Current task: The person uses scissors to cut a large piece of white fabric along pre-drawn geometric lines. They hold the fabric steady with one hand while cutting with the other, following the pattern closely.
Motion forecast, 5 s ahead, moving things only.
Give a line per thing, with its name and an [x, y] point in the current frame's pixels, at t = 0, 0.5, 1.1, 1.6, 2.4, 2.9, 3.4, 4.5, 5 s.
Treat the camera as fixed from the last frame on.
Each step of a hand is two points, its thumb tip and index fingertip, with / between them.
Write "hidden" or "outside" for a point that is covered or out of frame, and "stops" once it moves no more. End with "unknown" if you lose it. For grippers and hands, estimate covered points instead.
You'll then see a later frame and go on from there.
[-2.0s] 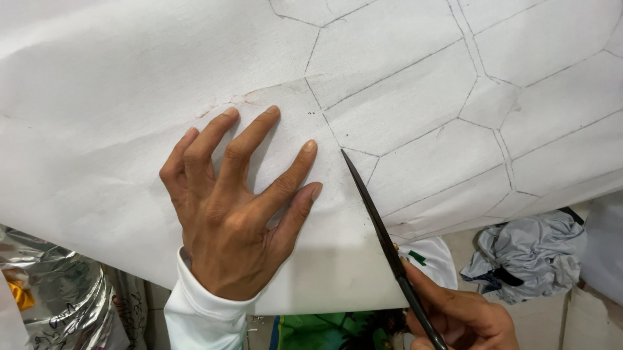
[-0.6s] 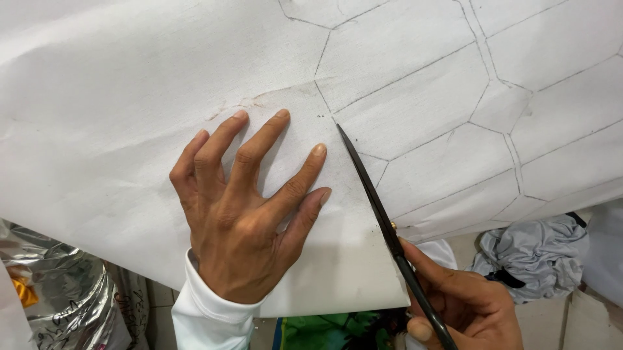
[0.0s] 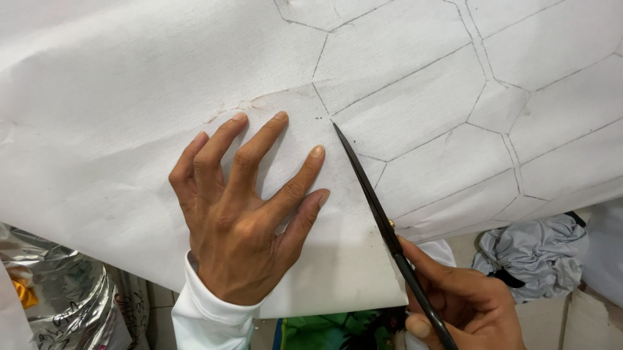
black tailor scissors: [386, 228] [383, 223] [378, 217] [376, 212] [373, 201] [378, 203] [376, 200] [366, 188] [356, 179]
right hand: [405, 317]/[404, 242] [401, 308]/[402, 235] [396, 302]/[393, 230] [396, 296]/[393, 224] [392, 287]/[387, 213] [401, 287]/[389, 212] [395, 286]/[395, 214] [388, 274]/[381, 199] [378, 261]/[370, 187]

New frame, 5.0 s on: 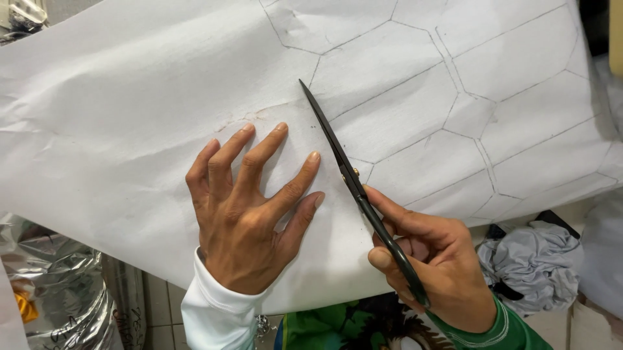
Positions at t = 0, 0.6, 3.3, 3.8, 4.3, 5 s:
black tailor scissors: [351, 180] [350, 175] [367, 228] [377, 219] [371, 206] [373, 207]
left hand: [321, 187]/[318, 161] [323, 187]/[320, 161] [292, 155]/[299, 117] [292, 137]/[282, 88] [275, 133]/[282, 87] [282, 132]/[284, 84]
right hand: [373, 254]/[364, 188] [375, 252]/[364, 184] [392, 281]/[377, 228] [399, 286]/[393, 227] [390, 277]/[390, 216] [394, 283]/[392, 220]

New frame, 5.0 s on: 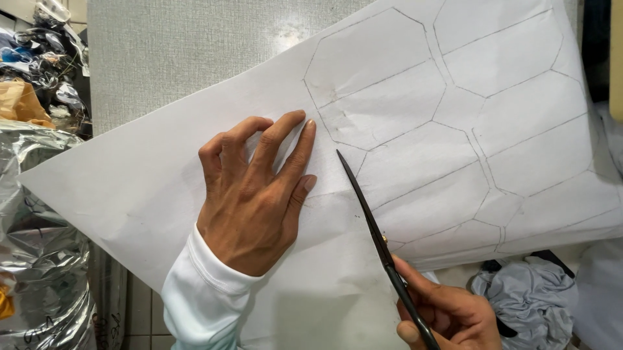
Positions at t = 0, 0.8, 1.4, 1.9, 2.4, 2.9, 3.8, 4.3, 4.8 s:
black tailor scissors: [381, 245] [376, 237] [376, 232] [374, 227] [376, 225] [371, 216] [368, 210] [368, 209] [361, 199]
left hand: [304, 170]/[312, 129] [305, 173]/[311, 129] [306, 172]/[312, 130] [306, 174]/[311, 131] [307, 173]/[311, 131] [307, 175]/[311, 132] [305, 175]/[313, 134] [305, 178]/[312, 135] [302, 176]/[317, 140]
right hand: [397, 325]/[397, 259] [392, 318]/[394, 251] [394, 311]/[392, 247] [392, 303]/[391, 239] [394, 302]/[392, 239] [395, 296]/[388, 227] [393, 287]/[385, 221] [393, 285]/[384, 220] [387, 275]/[377, 211]

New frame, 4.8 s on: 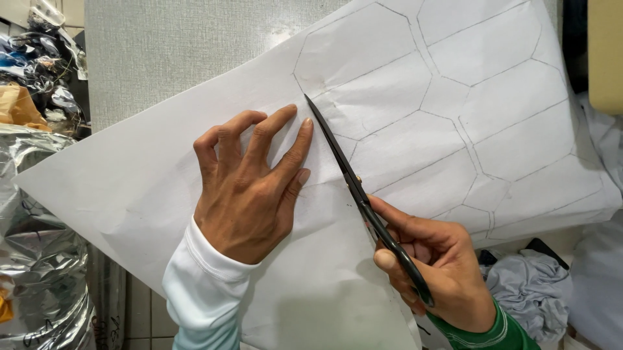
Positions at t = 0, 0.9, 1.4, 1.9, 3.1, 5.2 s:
black tailor scissors: [354, 186] [348, 176] [347, 173] [342, 161] [333, 151] [449, 120]
plain white fabric piece: hidden hidden hidden hidden [243, 245] [30, 342]
left hand: [296, 164]/[310, 127] [297, 168]/[315, 129] [291, 172]/[317, 128] [294, 170]/[317, 128] [292, 184]/[316, 141] [71, 349]/outside
right hand: [380, 257]/[370, 197] [371, 243]/[363, 186] [370, 240]/[361, 184] [364, 227]/[354, 172] [343, 207]/[331, 149] [459, 182]/[465, 123]

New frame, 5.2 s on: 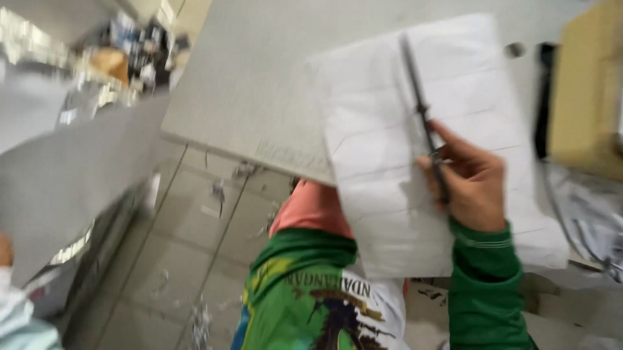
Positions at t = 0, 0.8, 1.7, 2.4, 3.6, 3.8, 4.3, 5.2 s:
black tailor scissors: [422, 112] [426, 110] [404, 118] [519, 147] [516, 150] [478, 240] [430, 306] [419, 273]
white fabric with drawn geometric pattern: [433, 151] [433, 151] [433, 151] [307, 96] [332, 84] [319, 93] [319, 103] [320, 114]
plain white fabric piece: [68, 190] [273, 211] [255, 219] [255, 219] [255, 219] [255, 219] [255, 219] hidden
left hand: [86, 216]/[78, 225] [269, 195]/[265, 208] [225, 210]/[223, 207] [295, 155]/[288, 89] [378, 159]/[403, 118] [372, 156]/[382, 121] [394, 167]/[414, 130] [392, 178]/[412, 141]
right hand: [419, 160]/[434, 120] [425, 155]/[437, 117] [400, 168]/[414, 124] [494, 218]/[530, 160] [493, 203]/[520, 164] [471, 296]/[490, 246] outside/[438, 320] [404, 330]/[428, 290]

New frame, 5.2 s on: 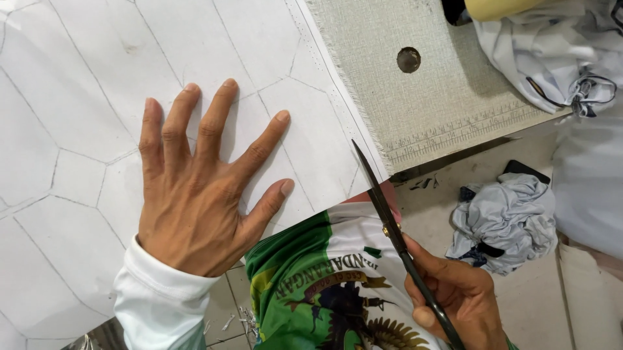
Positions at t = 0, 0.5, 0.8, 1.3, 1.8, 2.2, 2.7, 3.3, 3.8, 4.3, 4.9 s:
black tailor scissors: [393, 229] [397, 235] [398, 238] [398, 244] [399, 246] [397, 246] [396, 248] [393, 237] [393, 239] [390, 243] [389, 215]
left hand: [292, 185]/[286, 115] [292, 184]/[287, 119] [292, 185]/[287, 120] [295, 185]/[289, 120] [296, 184]/[288, 117] [295, 183]/[289, 120] [297, 185]/[288, 117] [295, 182]/[287, 115] [298, 180]/[289, 114] [301, 187]/[290, 114] [291, 166]/[291, 95]
right hand: [408, 306]/[411, 239] [415, 311]/[419, 243] [422, 313]/[418, 246] [410, 319]/[419, 252] [404, 324]/[418, 258] [407, 323]/[418, 257] [400, 328]/[418, 261] [407, 310]/[416, 245] [423, 312]/[419, 249] [404, 308]/[413, 254] [413, 284]/[413, 222]

